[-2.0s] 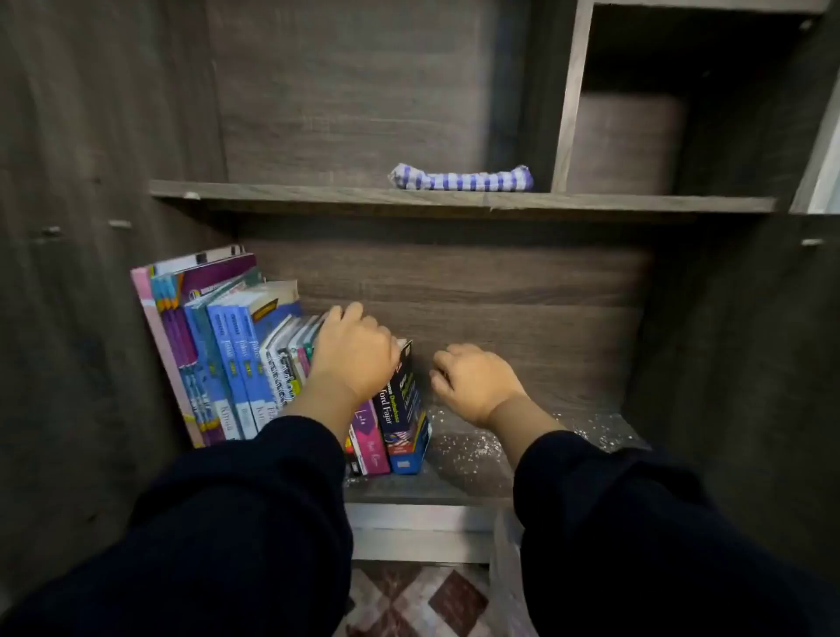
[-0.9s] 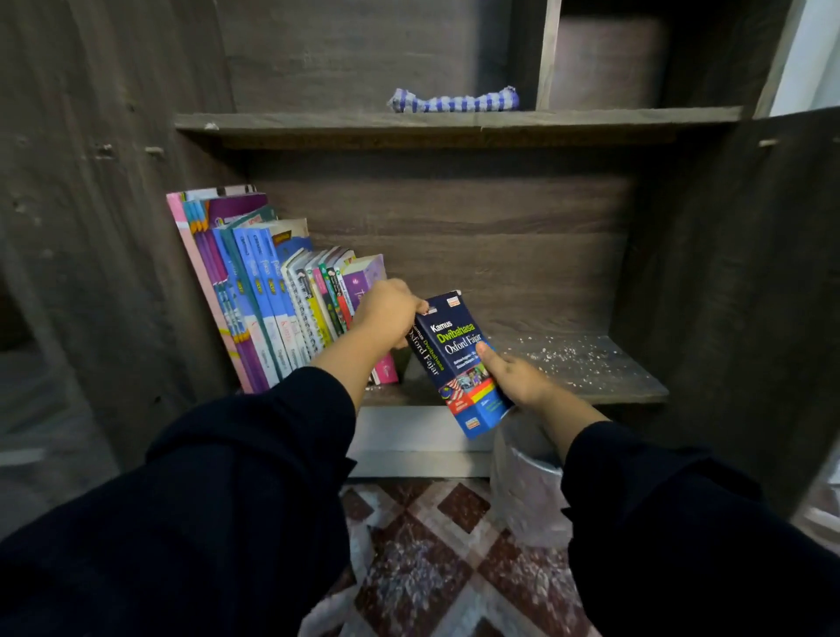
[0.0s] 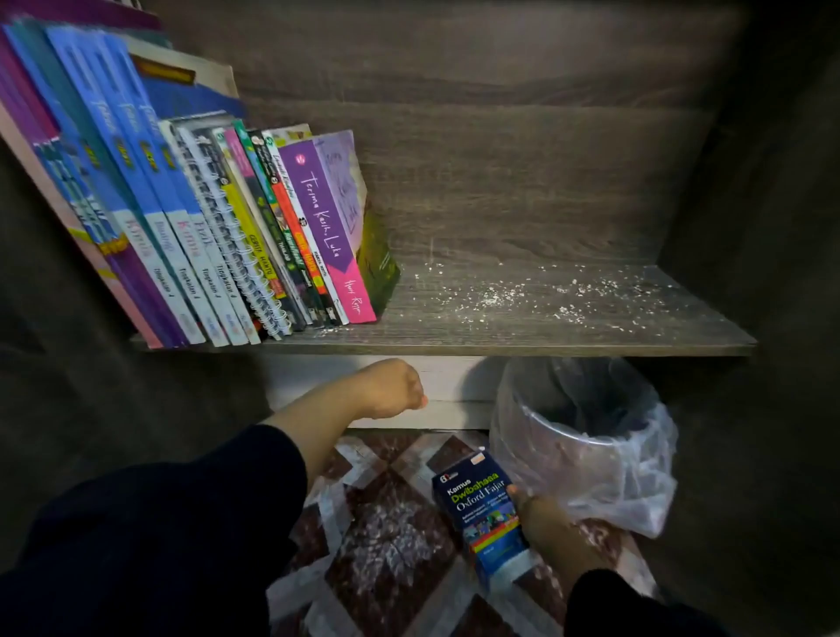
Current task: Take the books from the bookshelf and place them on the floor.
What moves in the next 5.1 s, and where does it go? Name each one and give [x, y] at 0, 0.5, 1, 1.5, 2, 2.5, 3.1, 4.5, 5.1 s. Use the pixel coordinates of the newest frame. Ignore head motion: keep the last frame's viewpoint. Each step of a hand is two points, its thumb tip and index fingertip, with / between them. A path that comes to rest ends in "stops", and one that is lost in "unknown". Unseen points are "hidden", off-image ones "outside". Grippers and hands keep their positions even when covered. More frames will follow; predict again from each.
dark blue Oxford dictionary: [483, 517] [487, 517] [493, 604] stops
purple and green novel: [339, 229] [339, 229] [339, 229] [339, 229] [406, 225] [446, 383] [475, 501] [483, 520] [483, 520]
bunch of comics with lime-green cover: [294, 227] [294, 227] [294, 227] [294, 227] [294, 227] [294, 227] [294, 227] [294, 227] [346, 236]
left hand: [425, 395]/[416, 405] [395, 395]/[396, 399] [378, 286]/[375, 298] [370, 185]/[301, 114] [381, 151]/[360, 126] [350, 316]/[347, 308] [389, 296]/[398, 305] [285, 144]/[222, 111] [331, 146]/[293, 108]
right hand: [514, 487]/[510, 515] [519, 497]/[513, 510] [453, 452]/[457, 463] [421, 352]/[412, 367] [429, 325]/[420, 363] [504, 444]/[460, 421] [492, 500]/[489, 510] [380, 297]/[369, 300] [347, 314]/[342, 269]

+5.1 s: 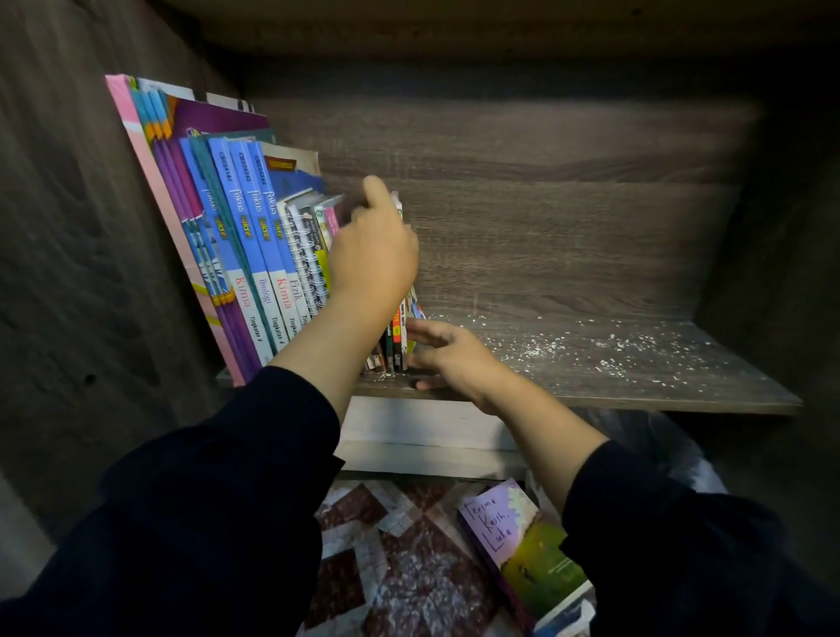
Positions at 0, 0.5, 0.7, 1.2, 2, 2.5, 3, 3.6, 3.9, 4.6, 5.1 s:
bunch of comics with lime-green cover: [398, 289] [409, 288] [420, 297] [469, 492] [512, 532] [518, 550] [522, 559] [528, 557] [522, 557] [510, 551] [509, 556]
left hand: [406, 221]/[377, 191] [384, 229]/[340, 193] [387, 233]/[340, 215] [396, 397]/[334, 370] [442, 458]/[425, 461] [436, 444]/[424, 446] [418, 442]/[409, 443] [492, 535]/[476, 539] [501, 558]/[487, 569] [478, 558]/[467, 560] [386, 430]/[382, 430]
right hand: [409, 361]/[403, 321] [448, 313]/[439, 376] [494, 308]/[451, 352] [541, 433]/[520, 454] [562, 522]/[558, 536] [568, 550]/[561, 562] [569, 572]/[567, 585] [541, 530]/[541, 554] [541, 542]/[537, 563] [524, 535]/[529, 565] [516, 454]/[529, 478]

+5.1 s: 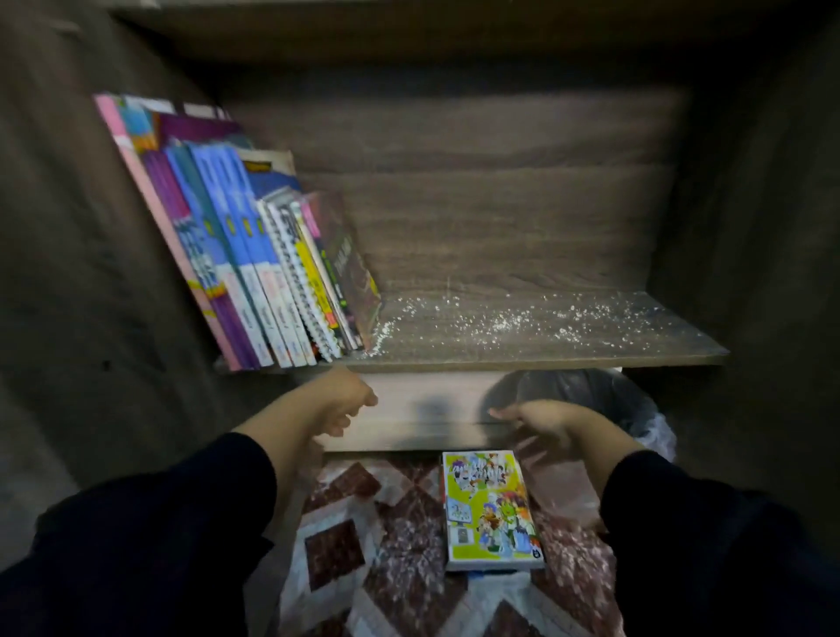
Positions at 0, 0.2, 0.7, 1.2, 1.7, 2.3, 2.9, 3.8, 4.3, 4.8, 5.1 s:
bunch of books with dark Thailand cover: [336, 272] [336, 272] [336, 272] [371, 290] [372, 291] [371, 267] [447, 396] [481, 486] [490, 489] [495, 523] [495, 523]
left hand: [370, 401]/[366, 401] [316, 315]/[332, 324] [327, 234]/[298, 185] [334, 224]/[315, 200] [355, 226]/[311, 181] [347, 224]/[304, 224] [388, 331]/[383, 335] [438, 459]/[446, 474] [455, 467]/[463, 475] [399, 415]/[391, 420] [321, 332]/[328, 338]
right hand: [485, 414]/[497, 434] [447, 352]/[452, 370] [409, 317]/[407, 318] [404, 324]/[402, 323] [392, 337]/[382, 321] [430, 294]/[419, 322] [481, 374]/[485, 425] [487, 478]/[493, 482] [519, 502]/[521, 494] [488, 454]/[491, 455] [448, 374]/[449, 376]

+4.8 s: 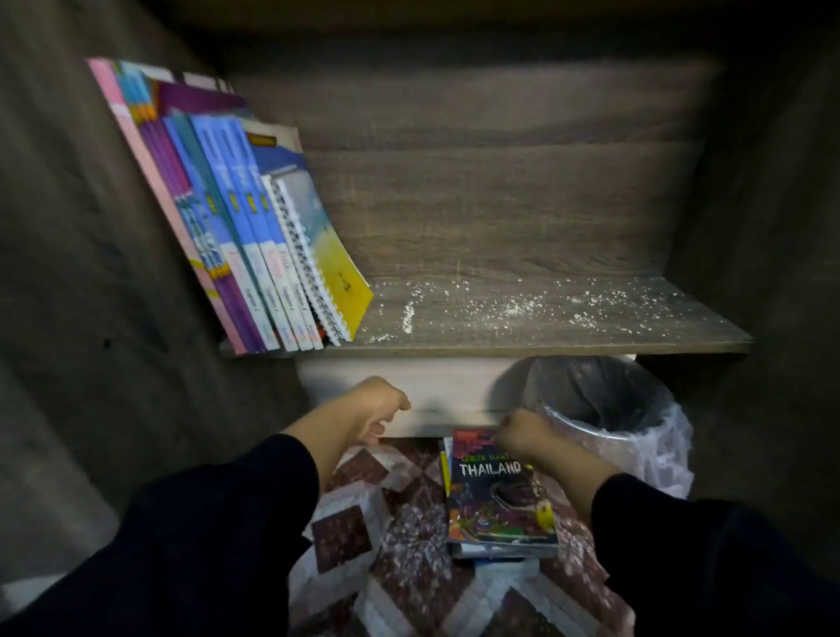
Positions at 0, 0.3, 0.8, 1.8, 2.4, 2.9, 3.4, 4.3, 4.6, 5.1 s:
spiral notebooks with yellow and blue cover: [319, 256] [319, 256] [342, 265] [428, 347] [433, 471] [454, 464] [499, 482] [485, 486] stops
blue textbooks with Fizik cover: [266, 234] [266, 234] [266, 234] [266, 234] [266, 234] [266, 234] [266, 234] [266, 234] [266, 234] [304, 230]
left hand: [407, 401]/[399, 406] [329, 315]/[335, 321] [348, 269]/[320, 282] [375, 340]/[383, 351] [393, 463]/[413, 434] [428, 468]/[442, 454] [477, 467]/[478, 474] [284, 260]/[265, 248] [304, 260]/[269, 236] [311, 245]/[251, 205]
right hand: [499, 442]/[501, 443] [459, 360]/[460, 362] [448, 335]/[442, 335] [491, 333]/[496, 358] [529, 321]/[528, 341] [513, 313]/[511, 332] [514, 314]/[512, 325] [463, 304]/[462, 322] [438, 301]/[435, 315] [412, 318]/[404, 325]

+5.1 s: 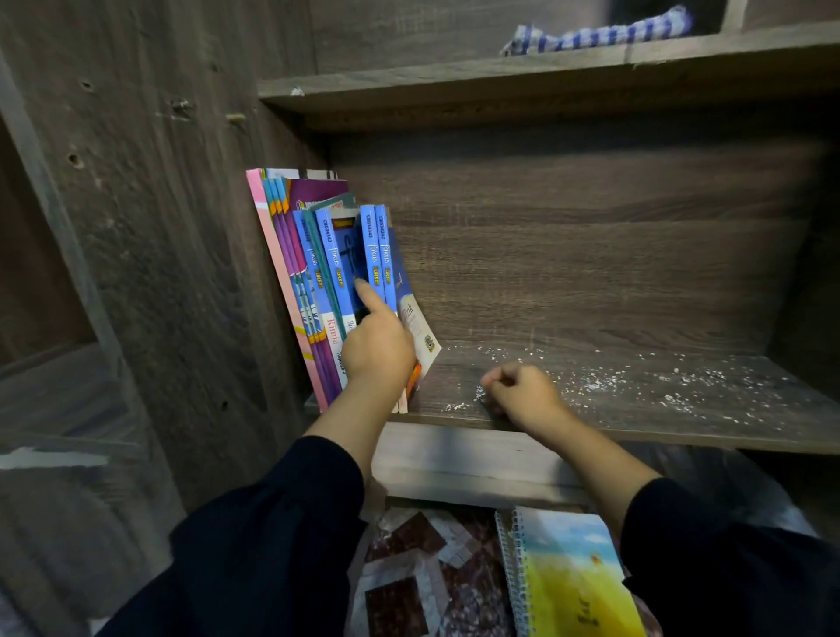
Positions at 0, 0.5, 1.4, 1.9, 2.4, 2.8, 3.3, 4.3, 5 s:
blue textbooks with Fizik cover: [395, 302] [464, 306] [446, 604] [430, 601] [437, 611] stops
blue textbooks with Biologi cover: [328, 286] [328, 286] [328, 286] [328, 286] [328, 286] [328, 286] [328, 286] [341, 293] [353, 300]
left hand: [398, 314]/[349, 277] [442, 304]/[413, 293] outside/[377, 634] [379, 598]/[386, 599] [383, 598]/[399, 600] [387, 535]/[394, 536] [337, 353]/[343, 346] [365, 307]/[333, 302] [358, 279]/[325, 273]
right hand: [489, 387]/[482, 395] [580, 356]/[480, 403] [521, 636]/outside [479, 608]/[471, 603] [486, 602]/[477, 616] [464, 576]/[460, 555] [427, 410]/[408, 403] [362, 390]/[364, 367] [457, 398]/[377, 439]

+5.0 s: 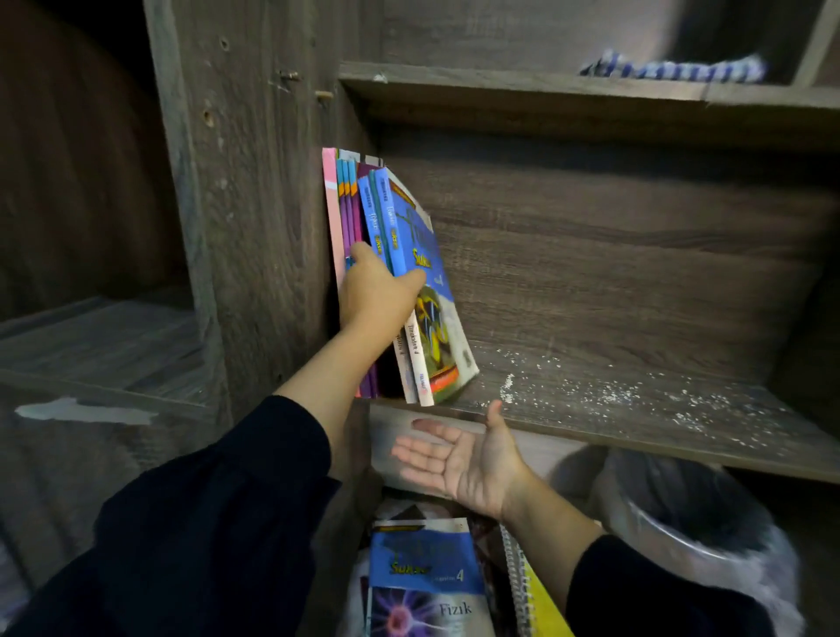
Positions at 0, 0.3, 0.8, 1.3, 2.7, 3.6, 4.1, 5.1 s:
blue textbooks with Biologi cover: [417, 289] [481, 355] [473, 538] [448, 583] [423, 590] stops
bunch of purple exercise books: [352, 223] [352, 223] [352, 223] [352, 223] [352, 223] [379, 256] [408, 248] outside
left hand: [417, 270]/[382, 259] [418, 326]/[416, 321] [400, 517]/[408, 510] [384, 559]/[390, 555] [388, 440]/[378, 432] [386, 302]/[359, 305] [406, 276]/[394, 273] [403, 532]/[408, 546]
right hand: [490, 396]/[408, 427] [576, 398]/[518, 390] [553, 533]/[535, 554] [505, 580]/[497, 596] [477, 508]/[476, 512] [468, 399]/[457, 397] [483, 347]/[440, 390] [618, 546]/[621, 567]

